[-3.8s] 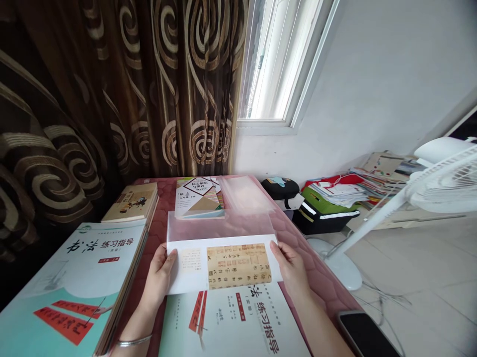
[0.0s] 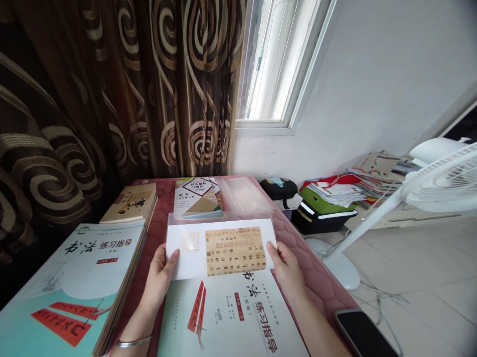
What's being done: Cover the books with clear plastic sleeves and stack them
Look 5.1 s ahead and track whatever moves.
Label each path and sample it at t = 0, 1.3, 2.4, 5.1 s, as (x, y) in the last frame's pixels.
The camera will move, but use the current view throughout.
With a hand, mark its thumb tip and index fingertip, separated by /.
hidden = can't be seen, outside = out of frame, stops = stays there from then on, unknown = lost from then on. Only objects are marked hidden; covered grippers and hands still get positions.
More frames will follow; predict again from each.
clear plastic book sleeve: (221, 234) (219, 235) (219, 234) (210, 249)
left hand: (181, 250)/(176, 247) (179, 249)/(175, 247) (180, 250)/(175, 248) (231, 328)/(239, 303)
right hand: (267, 243)/(268, 255) (266, 242)/(267, 254) (265, 242)/(264, 250) (249, 241)/(249, 249)

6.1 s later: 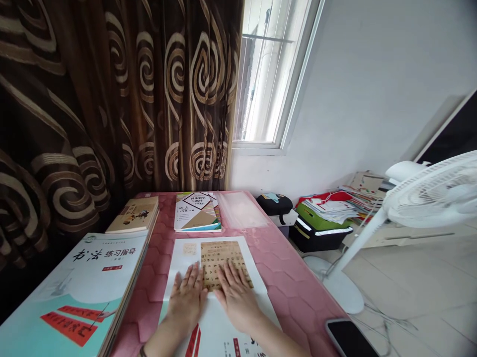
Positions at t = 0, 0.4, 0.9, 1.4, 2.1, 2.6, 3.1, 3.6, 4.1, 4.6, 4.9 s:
left hand: (200, 290)/(201, 269) (182, 279)/(186, 260) (211, 256)/(208, 241) (206, 252)/(200, 240) (215, 253)/(211, 240) (211, 255)/(209, 240) (184, 266)/(184, 252) (192, 279)/(193, 264) stops
right hand: (214, 288)/(217, 268) (239, 281)/(241, 265) (223, 273)/(225, 258) (226, 247)/(232, 238) (233, 249)/(239, 238) (210, 248)/(216, 239) (231, 249)/(236, 238) (174, 256)/(184, 250) (171, 261)/(179, 254) (171, 248)/(178, 248) (172, 258)/(180, 254)

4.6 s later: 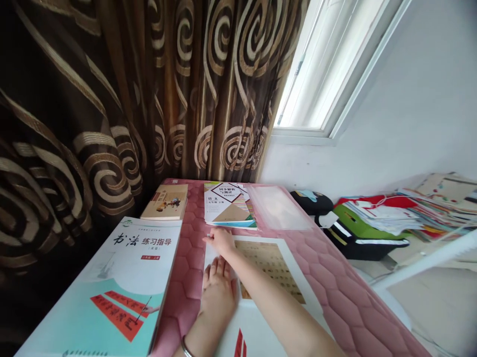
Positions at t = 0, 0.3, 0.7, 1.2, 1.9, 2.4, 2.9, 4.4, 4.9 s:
left hand: (231, 278)/(228, 261) (229, 278)/(228, 260) (230, 277)/(229, 261) (239, 279)/(233, 260) (306, 285)/(291, 263) (306, 285)/(291, 263) (306, 285)/(290, 262) (234, 245)/(234, 235) (238, 237)/(234, 229)
right hand: (203, 240)/(210, 240) (205, 250)/(212, 246) (223, 251)/(219, 240) (288, 262)/(279, 249) (281, 235)/(289, 240) (281, 238)/(289, 242) (288, 257)/(295, 254) (304, 281)/(295, 271) unknown

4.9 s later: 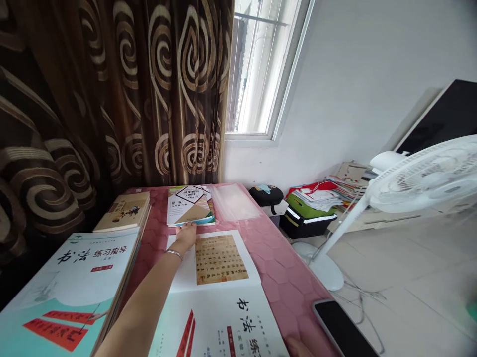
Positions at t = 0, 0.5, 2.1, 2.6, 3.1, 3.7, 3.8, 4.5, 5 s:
white and teal calligraphy workbook: (214, 293) (213, 295) (215, 287) (229, 283) (234, 281) (232, 281) (231, 281) (217, 281) (220, 281)
clear plastic book sleeve: (206, 251) (195, 252) (171, 262) (217, 264) (238, 276) (237, 280) (237, 280) (223, 280) (226, 281)
left hand: (198, 235)/(195, 229) (184, 234)/(184, 233) (161, 251)/(160, 257) (208, 243)/(206, 228) (243, 266)/(233, 245) (216, 265)/(213, 251) (200, 262)/(197, 252) (188, 266)/(193, 252) (227, 249)/(221, 235)

